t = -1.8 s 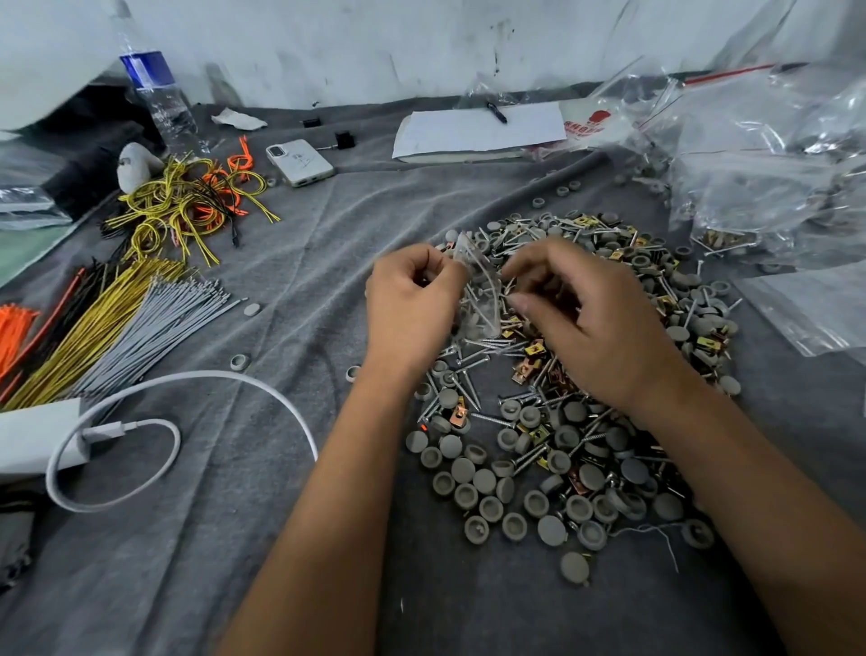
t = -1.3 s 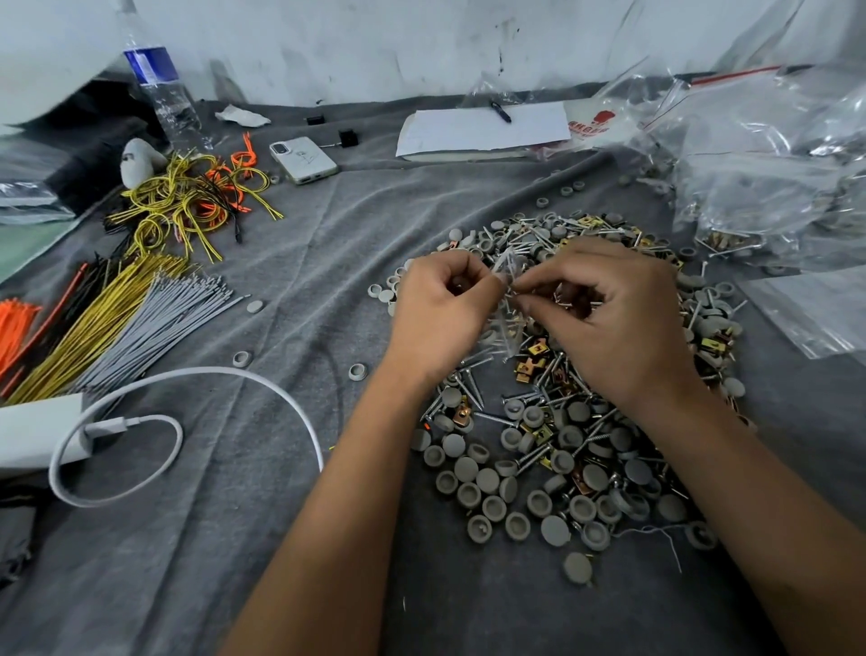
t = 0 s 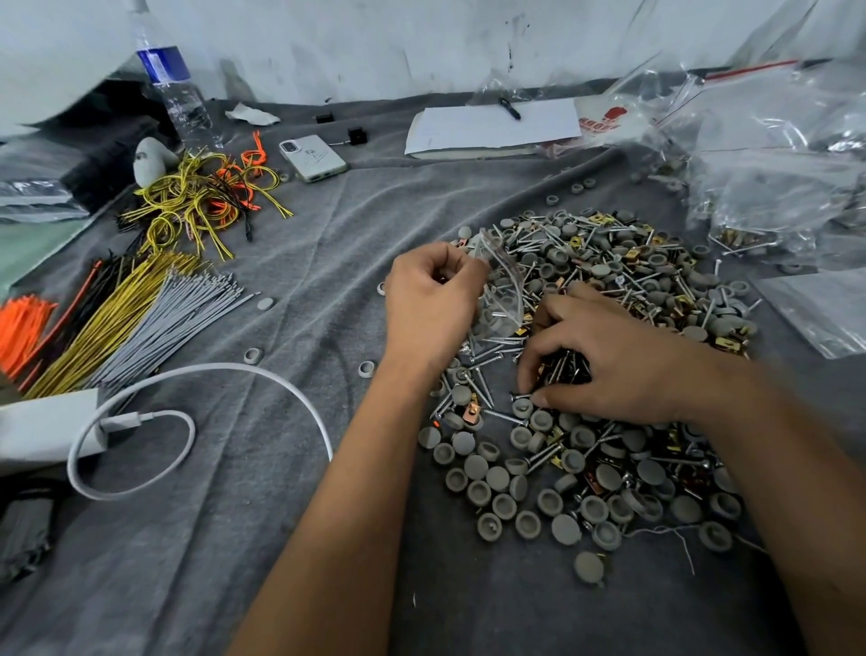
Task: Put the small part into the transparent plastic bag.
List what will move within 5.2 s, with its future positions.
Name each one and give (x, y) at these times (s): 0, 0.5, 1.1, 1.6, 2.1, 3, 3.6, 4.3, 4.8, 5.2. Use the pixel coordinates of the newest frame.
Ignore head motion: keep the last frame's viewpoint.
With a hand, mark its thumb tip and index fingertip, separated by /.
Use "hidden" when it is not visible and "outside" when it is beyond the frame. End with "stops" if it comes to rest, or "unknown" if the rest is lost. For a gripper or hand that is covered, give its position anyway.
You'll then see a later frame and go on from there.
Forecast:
small clear zip bag with parts: (498, 288) (500, 292) (517, 306) (488, 283) (485, 281) (522, 303) (521, 298) (481, 279) (494, 285) (520, 302)
left hand: (477, 265)/(476, 288) (476, 268)/(475, 289) (511, 277)/(510, 299) (462, 257)/(466, 278) (465, 257)/(467, 277) (517, 275)/(516, 299) (507, 268)/(503, 294) (464, 259)/(462, 286) (475, 263)/(474, 287) (509, 271)/(506, 296)
right hand: (519, 398)/(515, 389) (529, 343)/(525, 333) (526, 303)/(533, 275) (525, 303)/(536, 303) (488, 425)/(504, 418) (537, 308)/(538, 289) (547, 282)/(559, 274) (468, 394)/(475, 383) (513, 323)/(513, 320) (538, 301)/(537, 294)

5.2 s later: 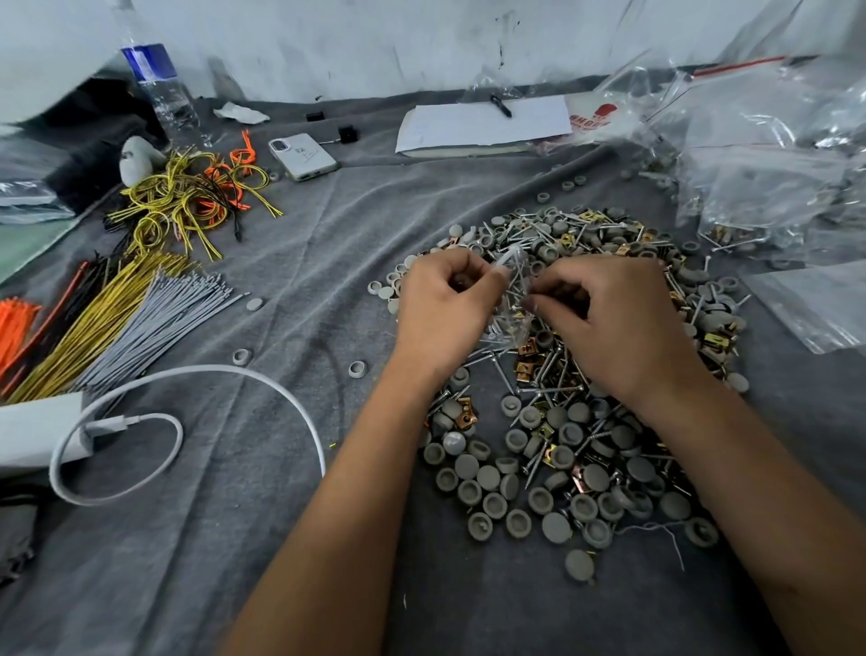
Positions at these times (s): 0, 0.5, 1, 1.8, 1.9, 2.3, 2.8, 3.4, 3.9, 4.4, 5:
small clear zip bag with parts: (510, 300) (507, 300) (493, 287) (507, 294) (507, 296) (508, 299) (492, 285) (467, 275) (464, 276) (475, 280) (505, 303)
left hand: (499, 269)/(496, 295) (500, 268)/(497, 293) (473, 267)/(471, 295) (487, 268)/(481, 296) (488, 267)/(486, 292) (497, 269)/(494, 292) (476, 260)/(472, 291) (441, 253)/(448, 270) (442, 251)/(450, 269) (453, 254)/(459, 275) (500, 272)/(496, 297)
right hand: (528, 299)/(527, 292) (520, 301)/(524, 289) (501, 321)/(520, 327) (531, 275)/(536, 279) (529, 287)/(530, 280) (535, 296)/(523, 279) (510, 310)/(501, 291) (508, 300)/(503, 282) (454, 402)/(451, 386) (491, 335)/(490, 311) (523, 305)/(521, 287)

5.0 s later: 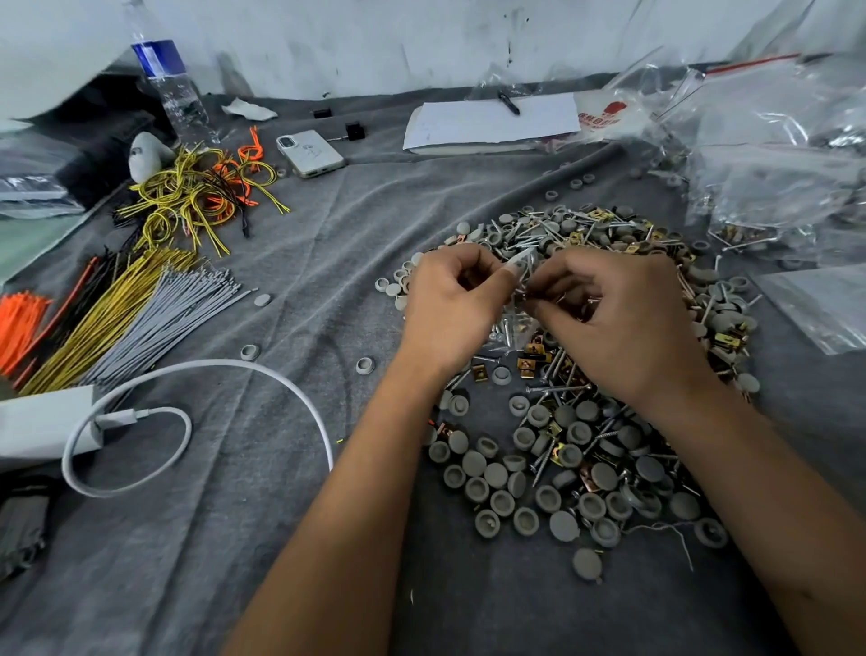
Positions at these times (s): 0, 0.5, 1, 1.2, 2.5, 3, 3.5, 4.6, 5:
small clear zip bag with parts: (513, 300) (513, 293) (484, 276) (483, 275) (492, 280) (495, 277) (505, 295) (502, 283) (502, 281)
left hand: (509, 269)/(505, 294) (495, 262)/(493, 287) (463, 250)/(468, 273) (464, 252)/(469, 276) (467, 254)/(466, 282) (480, 258)/(477, 289) (493, 259)/(493, 286) (483, 254)/(483, 279) (482, 251)/(482, 278)
right hand: (532, 303)/(530, 285) (534, 280)/(548, 276) (466, 386)/(470, 361) (473, 357)/(479, 351) (456, 435)/(426, 419) (503, 298)/(503, 291) (523, 299)/(533, 288) (518, 429)/(514, 411) (507, 372)/(520, 367)

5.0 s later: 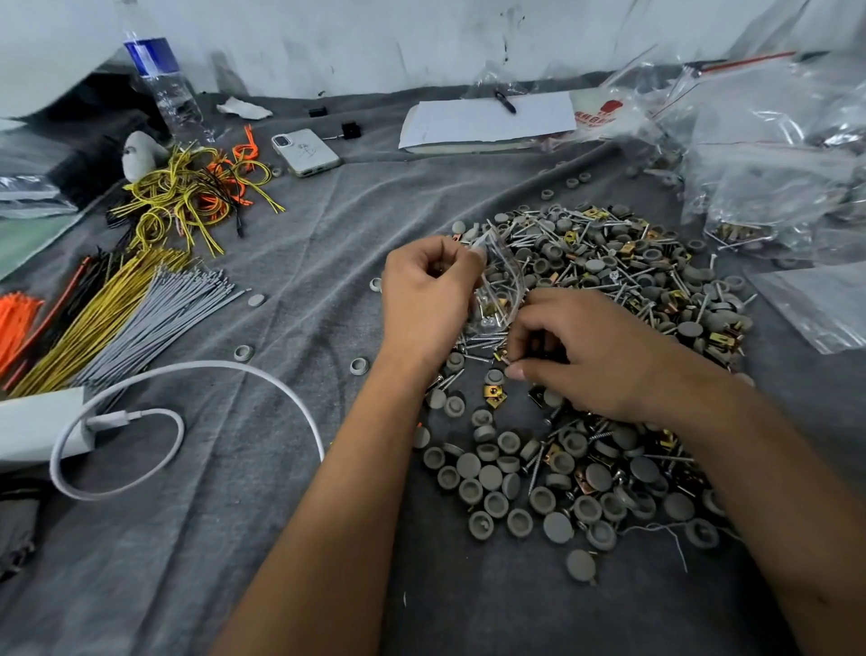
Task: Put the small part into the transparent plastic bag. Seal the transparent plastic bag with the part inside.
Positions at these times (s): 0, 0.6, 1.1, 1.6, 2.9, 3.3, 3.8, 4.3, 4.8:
small clear zip bag with parts: (497, 281) (486, 280) (506, 292) (509, 295) (509, 299) (508, 292) (500, 255) (549, 278) (563, 273)
left hand: (477, 251)/(476, 278) (475, 250)/(473, 280) (489, 259)/(483, 287) (492, 258)/(489, 289) (499, 263)/(494, 290) (490, 255)/(489, 283) (471, 229)/(484, 251) (423, 219)/(458, 235) (493, 231)/(517, 241)
right hand: (501, 373)/(514, 367) (483, 383)/(480, 386) (524, 285)/(532, 290) (534, 278)/(544, 265) (530, 288)/(535, 272) (530, 274)/(537, 269) (532, 268)/(536, 267) (583, 191)/(581, 182) (609, 196)/(599, 195)

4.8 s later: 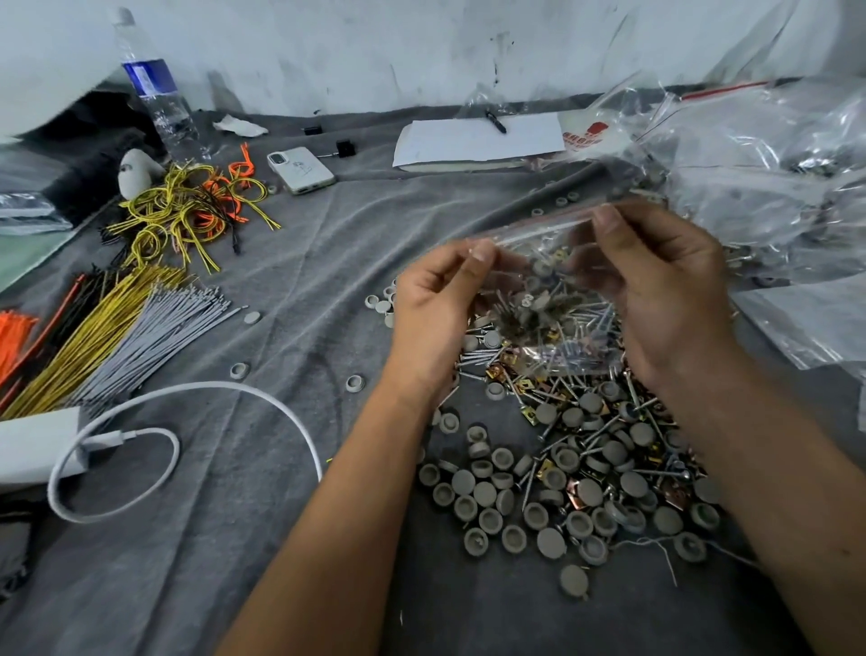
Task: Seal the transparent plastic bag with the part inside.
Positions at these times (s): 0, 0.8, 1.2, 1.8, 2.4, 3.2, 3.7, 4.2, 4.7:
small clear zip bag with parts: (552, 293) (517, 290) (529, 318) (533, 306) (527, 331) (538, 337) (540, 328) (536, 335) (537, 338)
left hand: (486, 253)/(508, 263) (465, 244)/(481, 252) (479, 273)/(492, 277) (493, 264)/(502, 258) (512, 280)/(511, 275) (526, 289)/(525, 290) (494, 273)/(499, 283) (511, 279)/(515, 284) (525, 291)/(530, 290)
right hand: (595, 223)/(585, 221) (569, 254)/(548, 246) (569, 251)/(557, 261) (596, 238)/(578, 240) (565, 262)/(560, 276) (551, 273)/(544, 283) (567, 262)/(564, 270) (550, 278)/(550, 281) (543, 286)/(542, 281)

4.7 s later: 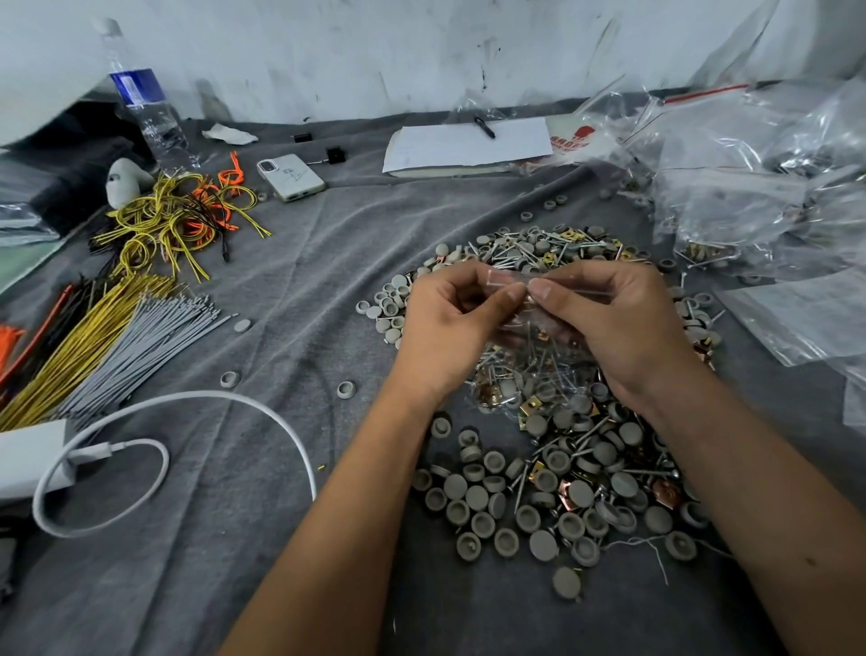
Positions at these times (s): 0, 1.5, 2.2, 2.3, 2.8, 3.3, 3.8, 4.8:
small clear zip bag with parts: (526, 341) (521, 345) (521, 335) (521, 334) (526, 329) (532, 303) (581, 257) (752, 195)
left hand: (514, 294)/(519, 292) (513, 292)/(512, 291) (493, 285)/(492, 287) (491, 285)/(489, 288) (474, 269)/(483, 278) (456, 265)/(461, 271) (550, 328)/(530, 307) (745, 180)/(701, 187)
right hand: (532, 289)/(530, 284) (527, 294)/(526, 289) (554, 270)/(552, 273) (555, 270)/(555, 275) (572, 259)/(559, 264) (551, 278)/(543, 280) (600, 239)/(597, 242) (768, 177)/(780, 183)

